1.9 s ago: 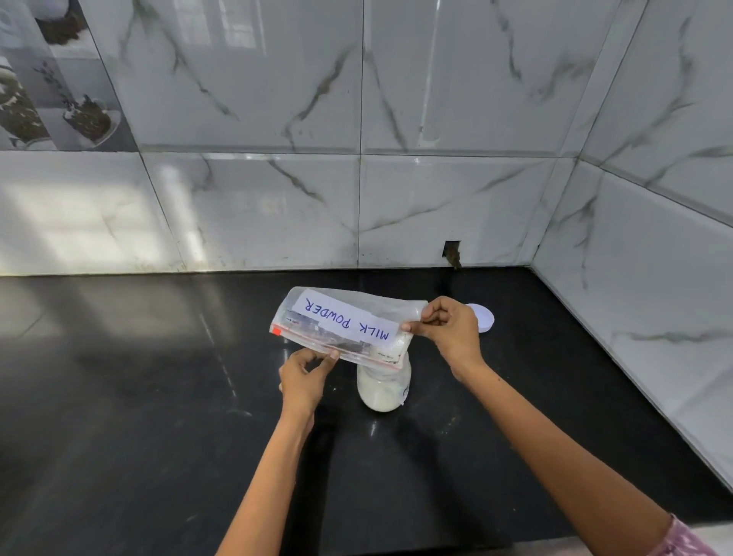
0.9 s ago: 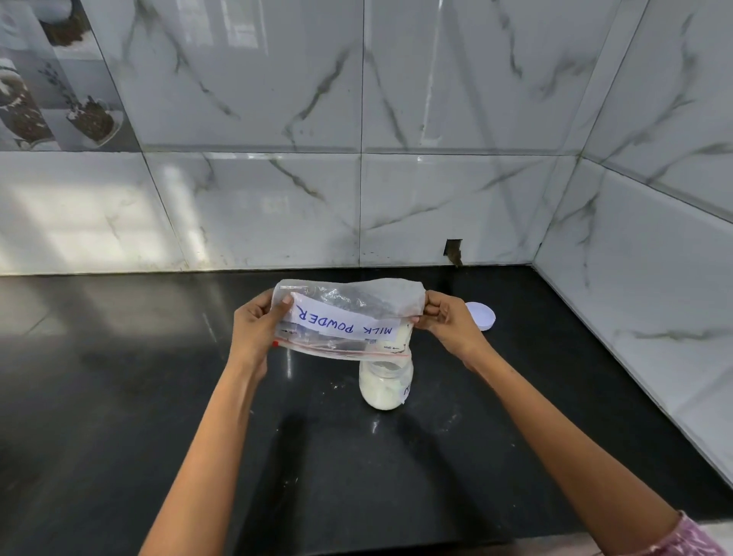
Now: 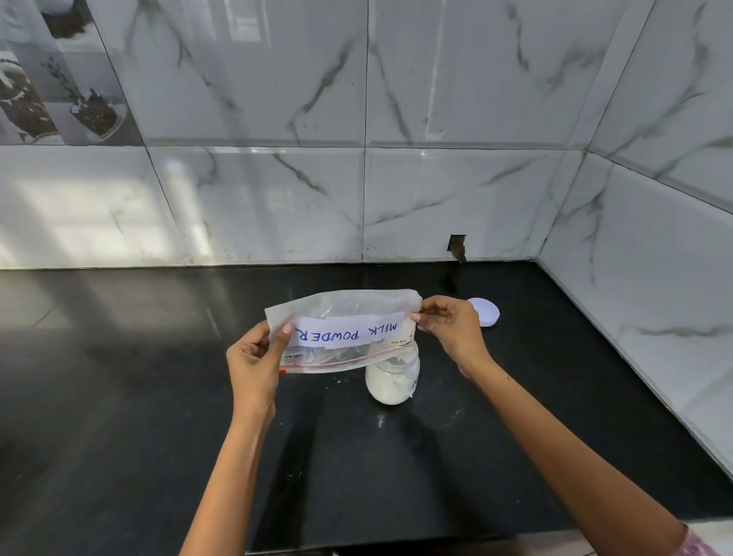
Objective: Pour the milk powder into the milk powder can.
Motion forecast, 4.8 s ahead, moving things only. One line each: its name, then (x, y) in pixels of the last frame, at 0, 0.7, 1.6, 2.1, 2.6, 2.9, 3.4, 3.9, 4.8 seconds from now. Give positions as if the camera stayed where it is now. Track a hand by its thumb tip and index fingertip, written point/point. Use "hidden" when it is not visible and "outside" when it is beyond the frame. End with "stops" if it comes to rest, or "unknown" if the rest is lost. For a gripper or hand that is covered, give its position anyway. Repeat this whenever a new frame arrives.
clear zip bag labelled MILK POWDER: (345, 328) (352, 314) (354, 324) (363, 296) (389, 275) (381, 268) (378, 263) (384, 266) (383, 259)
left hand: (291, 326)/(294, 314) (340, 371)/(319, 378) (380, 344)/(380, 341) (372, 342)/(376, 345) (365, 343)/(364, 345) (370, 343)/(372, 336) (371, 342)/(371, 325) (369, 345)/(369, 329) (332, 344)/(343, 343)
right hand: (412, 318)/(412, 309) (419, 326)/(421, 320) (417, 288)/(404, 307) (422, 276)/(420, 268) (442, 261)/(444, 250) (430, 274)/(433, 259) (439, 284)/(440, 276) (436, 288)/(440, 277) (440, 287)/(444, 271)

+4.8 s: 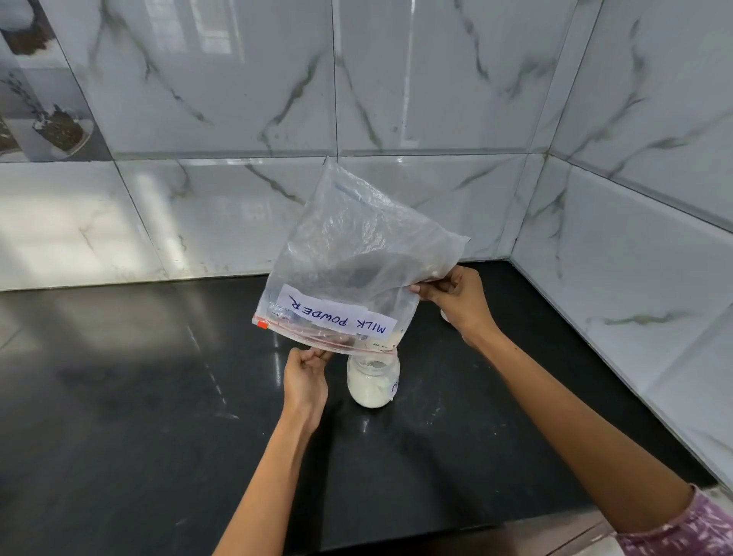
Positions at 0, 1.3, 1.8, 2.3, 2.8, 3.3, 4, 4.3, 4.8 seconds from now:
clear zip bag labelled MILK POWDER: (356, 264) (343, 262) (339, 264) (344, 281) (352, 298) (350, 301) (359, 308) (356, 309) (363, 289)
left hand: (311, 350)/(321, 348) (344, 349)/(326, 331) (345, 347)/(328, 330) (348, 350)/(332, 335) (349, 350)/(336, 333) (347, 346)/(332, 335) (350, 346)/(321, 348) (349, 340)/(318, 344) (342, 311)/(321, 302)
right hand: (412, 288)/(415, 273) (388, 298)/(411, 286) (398, 321)/(398, 307) (385, 326)/(390, 319) (387, 337)/(391, 328) (391, 328)/(397, 325) (407, 311)/(416, 307) (405, 310)/(413, 305) (405, 288)/(399, 275)

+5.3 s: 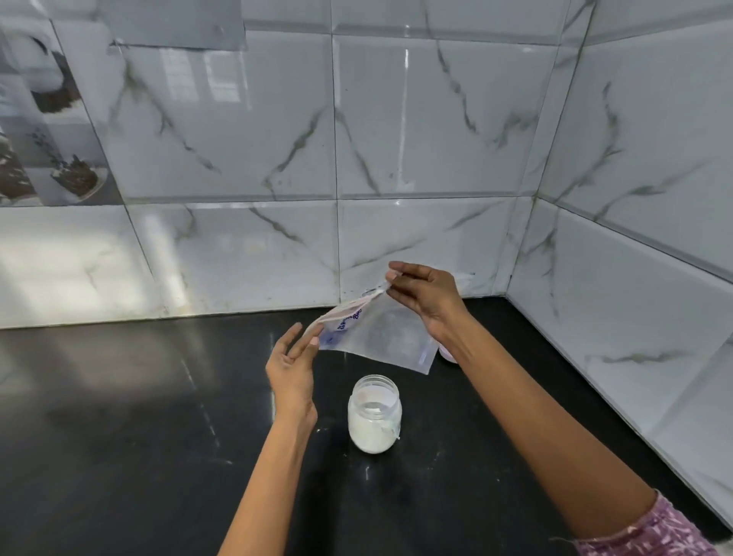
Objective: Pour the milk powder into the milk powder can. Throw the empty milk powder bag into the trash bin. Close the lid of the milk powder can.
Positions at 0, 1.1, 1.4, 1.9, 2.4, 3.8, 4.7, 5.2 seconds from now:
clear zip bag labelled MILK POWDER: (372, 328) outside outside outside outside outside hidden hidden
round pale lavender jar lid: (449, 352) (449, 352) (449, 352) (449, 352) (449, 352) (449, 352) (449, 352) (426, 370)
left hand: (320, 337)/(302, 324) outside outside outside outside outside (407, 406)/(369, 380) (410, 392)/(374, 371)
right hand: (389, 278)/(388, 267) (408, 514)/(395, 458) outside outside outside outside (448, 376)/(449, 369) (433, 374)/(429, 368)

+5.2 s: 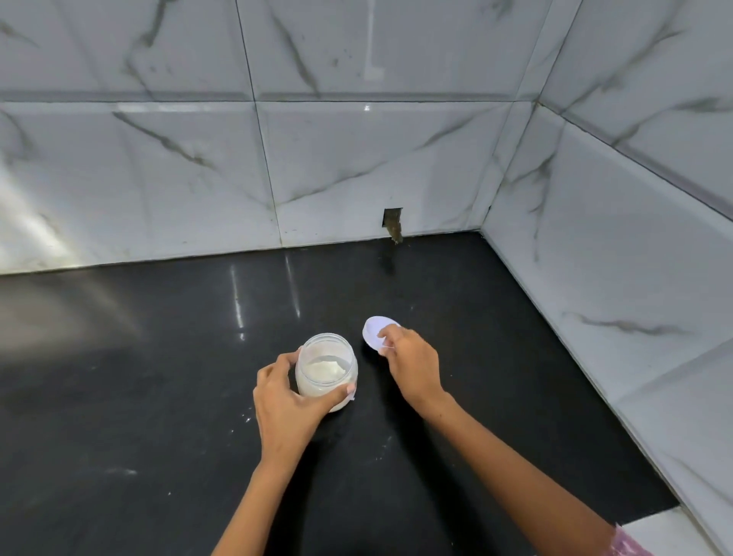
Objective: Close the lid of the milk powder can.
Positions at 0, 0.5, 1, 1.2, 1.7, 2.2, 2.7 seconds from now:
round pale lavender jar lid: (381, 334) (331, 335) (324, 356) stops
right hand: (388, 345)/(384, 337) (351, 324)/(346, 302) (304, 370)/(310, 312) (326, 387)/(295, 333) (306, 376)/(336, 341) (291, 353)/(345, 348) (312, 380)/(302, 328)

